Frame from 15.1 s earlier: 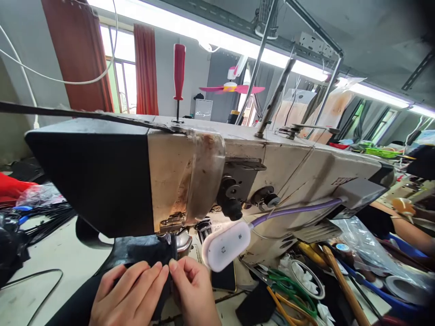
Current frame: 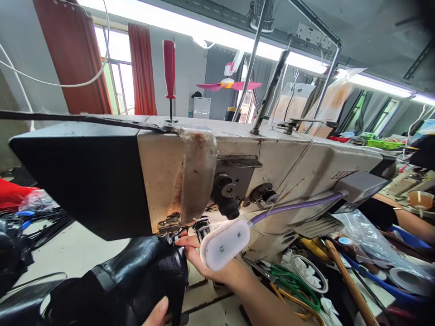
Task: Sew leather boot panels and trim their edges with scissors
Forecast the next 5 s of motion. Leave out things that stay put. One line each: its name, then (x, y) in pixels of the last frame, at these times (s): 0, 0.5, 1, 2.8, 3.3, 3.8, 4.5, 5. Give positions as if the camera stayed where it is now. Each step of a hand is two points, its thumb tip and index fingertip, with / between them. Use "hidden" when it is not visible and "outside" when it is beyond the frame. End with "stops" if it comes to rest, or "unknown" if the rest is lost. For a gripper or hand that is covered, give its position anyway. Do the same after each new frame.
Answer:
black leather boot upper: (126, 285) (104, 281) (102, 273) (107, 296) (10, 319) outside outside outside
right hand: (190, 249)/(184, 257) (189, 247)/(176, 245) (190, 248)/(180, 250) (190, 252)/(175, 244) (197, 297)/(185, 279) outside outside (293, 304)/(277, 282)

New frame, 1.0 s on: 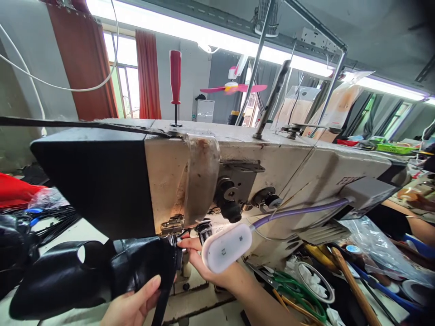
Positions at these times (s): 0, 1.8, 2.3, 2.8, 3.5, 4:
black leather boot upper: (105, 272) (110, 295) (19, 312) outside outside outside
right hand: (192, 250)/(182, 252) (192, 254)/(176, 246) (198, 301)/(186, 282) outside outside (297, 312)/(281, 289)

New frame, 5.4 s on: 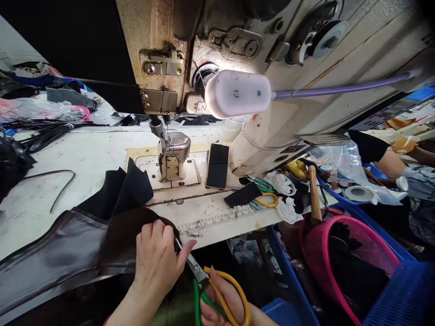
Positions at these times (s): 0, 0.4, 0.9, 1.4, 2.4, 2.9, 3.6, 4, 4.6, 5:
black leather boot upper: (105, 246) (107, 245) (103, 247) (102, 246) (106, 241) (99, 242) (111, 247) (142, 246) (134, 253) (132, 255)
scissors with green and yellow handles: (203, 281) (197, 281) (194, 274) (186, 285) (171, 267) (171, 251) (185, 244) (232, 217) (226, 216) (220, 213)
left hand: (187, 238)/(172, 246) (175, 251)/(176, 262) (181, 274)/(181, 287) (165, 243)/(158, 250) (163, 251)/(163, 261) (157, 264)/(155, 282) (159, 227)/(169, 206) (184, 219)/(187, 223) (182, 216)/(186, 219) (183, 214)/(185, 219)
right hand: (212, 265)/(214, 320) (210, 266)/outside (201, 256)/(204, 310) (194, 267)/outside (185, 260)/(164, 313) (182, 240)/(169, 284) (190, 237)/(193, 273) (241, 223)/(247, 218) (238, 217)/(240, 212) (236, 207)/(236, 208)

